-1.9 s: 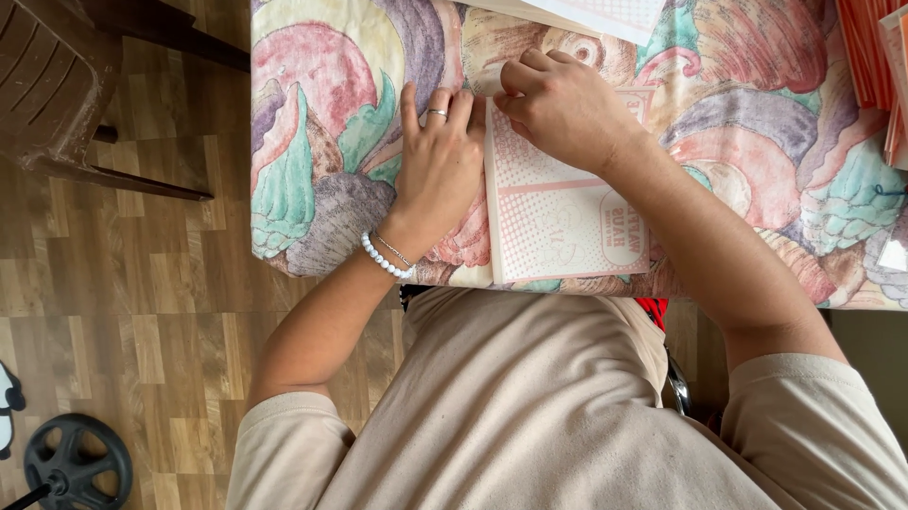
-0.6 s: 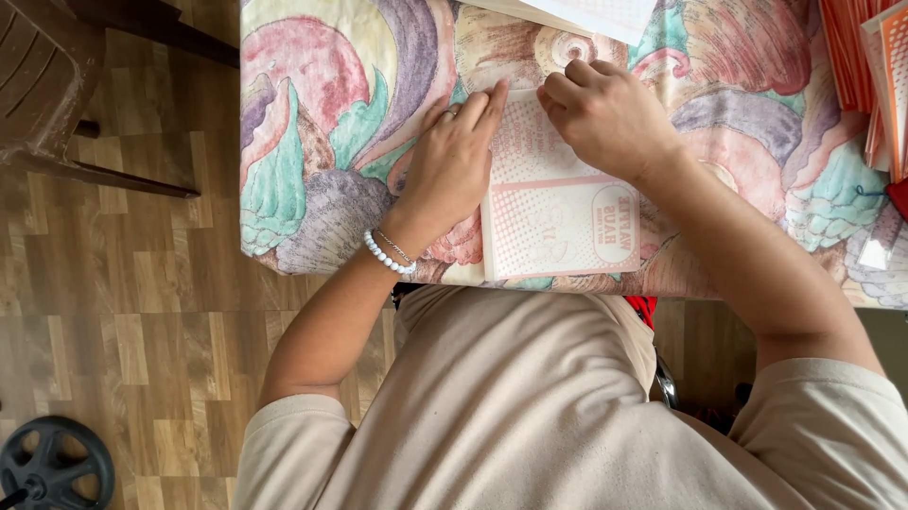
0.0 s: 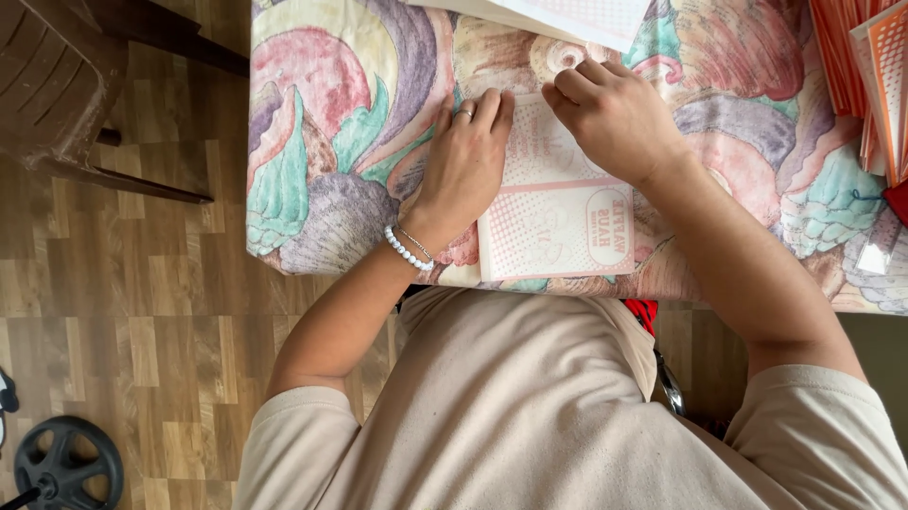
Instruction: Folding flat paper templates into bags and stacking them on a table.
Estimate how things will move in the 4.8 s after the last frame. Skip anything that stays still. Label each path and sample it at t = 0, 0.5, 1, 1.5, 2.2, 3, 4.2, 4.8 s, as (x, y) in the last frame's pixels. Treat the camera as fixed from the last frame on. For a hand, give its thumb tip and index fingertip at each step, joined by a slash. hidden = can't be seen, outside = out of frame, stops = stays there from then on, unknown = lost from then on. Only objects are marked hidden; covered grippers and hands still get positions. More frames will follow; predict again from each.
left hand: (495, 128)/(507, 93) (495, 127)/(516, 89) (497, 128)/(524, 88) (492, 129)/(531, 89) (522, 126)/(530, 103) (524, 131)/(568, 81) (535, 128)/(575, 83) (537, 121)/(580, 85)
right hand: (556, 89)/(562, 95) (565, 94)/(570, 108) (543, 96)/(553, 102) (575, 85)/(595, 107) (564, 91)/(572, 98) (627, 91)/(624, 113) (624, 81)/(615, 90) (631, 89)/(624, 112)

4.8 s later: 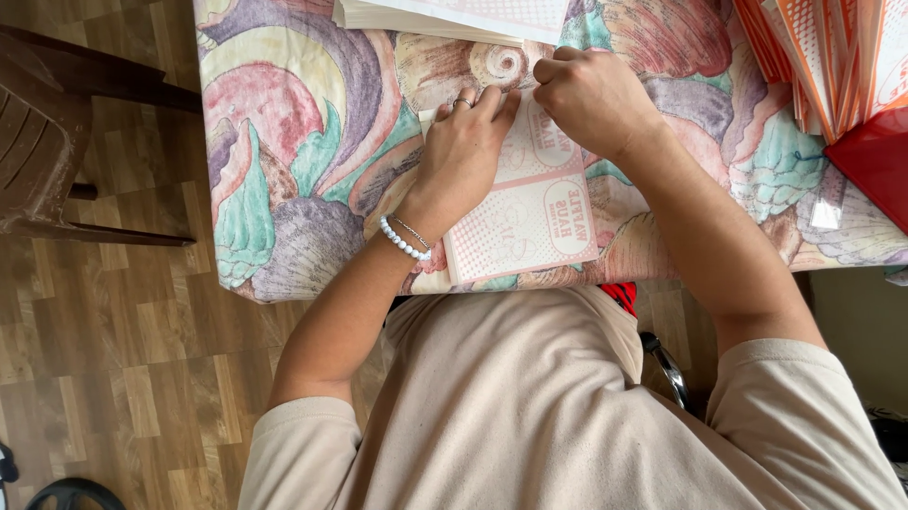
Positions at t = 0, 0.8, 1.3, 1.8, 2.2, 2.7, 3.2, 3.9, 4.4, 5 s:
orange and white Waffle Haus paper bag: (511, 183) (507, 186) (510, 184) (541, 194) (567, 199) (572, 208) (549, 272) (542, 261) (539, 280) (497, 323)
left hand: (483, 128)/(518, 90) (483, 130)/(509, 95) (507, 113)/(514, 77) (539, 141)/(534, 129) (462, 207)/(473, 173) (471, 219)/(475, 199) (455, 215)/(459, 221) (493, 277)/(472, 195) (494, 259)/(486, 229) (466, 260)/(486, 229)
right hand: (570, 87)/(566, 110) (582, 96)/(544, 86) (635, 104)/(596, 93) (559, 192)/(599, 113) (590, 180)/(619, 168) (609, 194)/(645, 150) (667, 244)/(651, 230) (561, 233)/(597, 133) (576, 229)/(598, 202) (559, 329)/(569, 305)

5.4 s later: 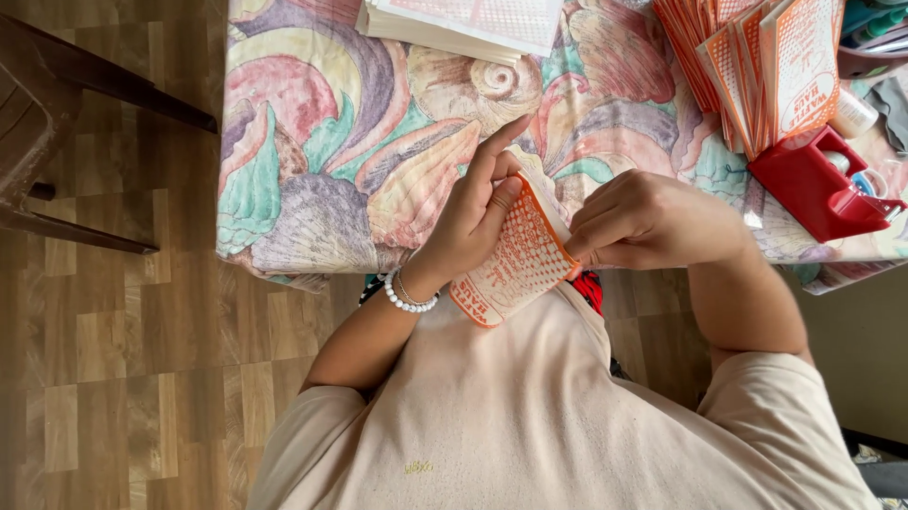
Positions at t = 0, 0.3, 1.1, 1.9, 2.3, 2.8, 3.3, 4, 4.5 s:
orange and white Waffle Haus paper bag: (516, 255) (542, 273) (506, 221) (529, 204) (517, 140) (536, 152) (533, 152) stops
left hand: (513, 176)/(522, 118) (536, 191)/(530, 123) (479, 172)/(473, 132) (481, 171)/(474, 177) (452, 148)/(449, 155) (481, 191)/(486, 158) (478, 200)/(478, 155) (484, 196)/(476, 137) (482, 194)/(474, 135)
right hand: (568, 265)/(560, 272) (610, 287)/(603, 301) (570, 196)/(581, 149) (573, 147)/(606, 57) (477, 171)/(479, 161) (504, 196)/(508, 195) (507, 185)/(501, 175) (484, 163)/(480, 127) (525, 143)/(528, 123)

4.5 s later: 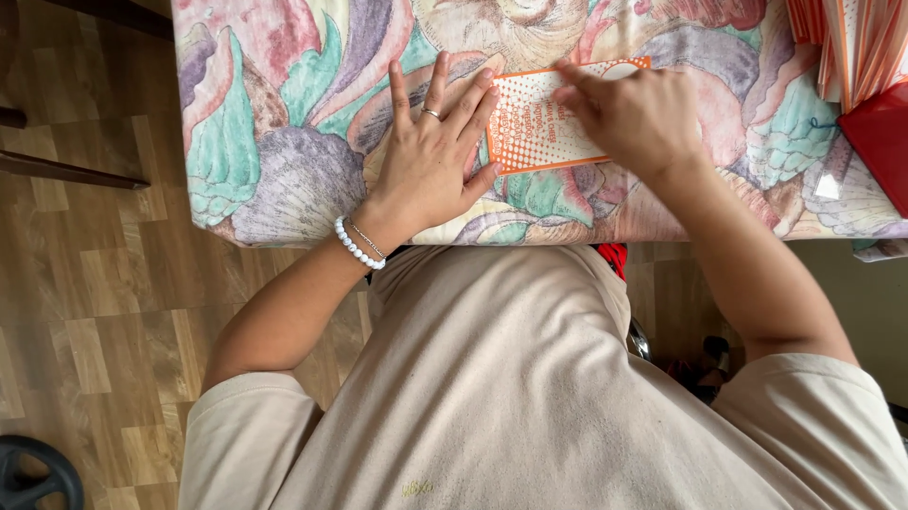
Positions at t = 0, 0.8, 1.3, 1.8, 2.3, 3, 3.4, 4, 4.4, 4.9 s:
orange and white Waffle Haus paper bag: (567, 119) (569, 114) (566, 122) (558, 120) (562, 149) outside outside stops
left hand: (505, 165)/(498, 85) (505, 170)/(515, 90) (504, 170)/(514, 92) (504, 166)/(543, 96) (513, 169)/(536, 72) (485, 96)/outside (454, 75)/outside outside outside outside
right hand: (562, 92)/(566, 63) (595, 149)/(574, 145) (595, 95)/(599, 63) (555, 94)/(568, 43) (571, 100)/(576, 88) outside outside outside outside outside

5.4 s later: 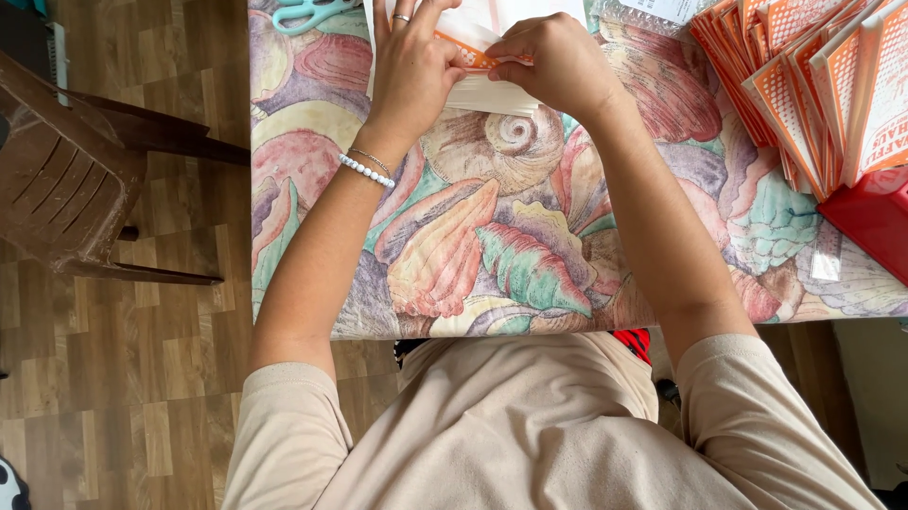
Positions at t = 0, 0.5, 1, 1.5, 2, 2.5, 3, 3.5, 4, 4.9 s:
flat printed paper template sheets: (475, 25) (457, 18) (511, 129) (531, 211) (511, 233) (507, 238) (508, 242) (518, 249) (510, 239) (513, 231)
left hand: (473, 69)/(463, 67) (487, 64)/(462, 45) (469, 115)/(473, 118) (462, 195)/(446, 221) (451, 208)/(445, 173) (437, 225)/(437, 204) (433, 231)/(438, 216) (436, 241)/(445, 226) (429, 236)/(441, 221) (433, 230)/(443, 229)
right hand: (492, 69)/(488, 58) (515, 39)/(510, 2) (488, 214)/(504, 163) (582, 187)/(608, 184) (573, 207)/(596, 228) (572, 215)/(586, 204) (578, 213)/(599, 231) (572, 225)/(589, 215) (578, 220)/(600, 232) (572, 215)/(586, 210)

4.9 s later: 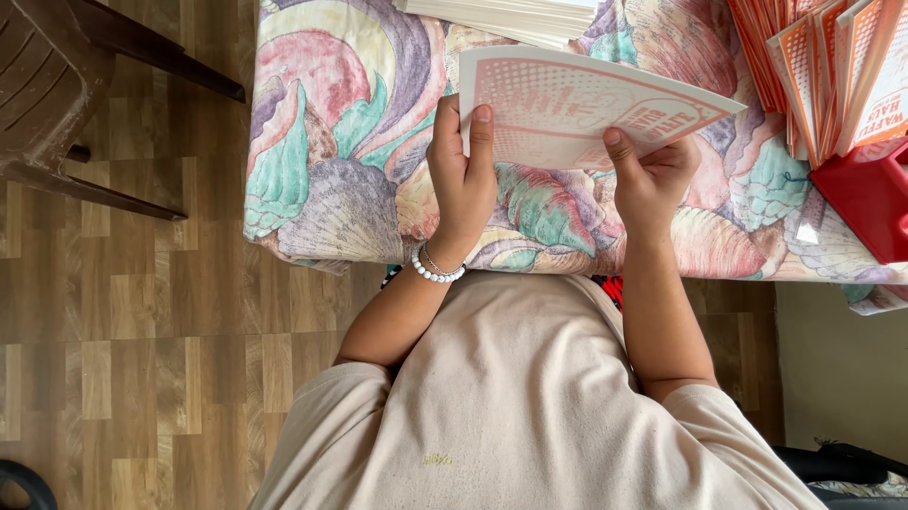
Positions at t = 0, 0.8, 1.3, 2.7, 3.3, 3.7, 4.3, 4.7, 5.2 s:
flat printed paper template sheets: (575, 109) (571, 106) (581, 100) (561, 107) (564, 104) (566, 112) (562, 113) (561, 114) (551, 116)
left hand: (481, 112)/(487, 119) (470, 128)/(485, 127) (473, 123)/(486, 128) (480, 98)/(468, 113) (470, 106)/(470, 103) (476, 112)/(476, 97) (469, 113)/(478, 103) (474, 119)/(476, 101) (471, 121)/(480, 114)
right hand: (610, 130)/(623, 129) (588, 136)/(604, 132) (605, 140)/(652, 107) (624, 108)/(637, 117) (621, 112)/(645, 112) (623, 111)/(643, 113) (603, 128)/(631, 117) (612, 130)/(665, 67) (551, 63)/(556, 49)

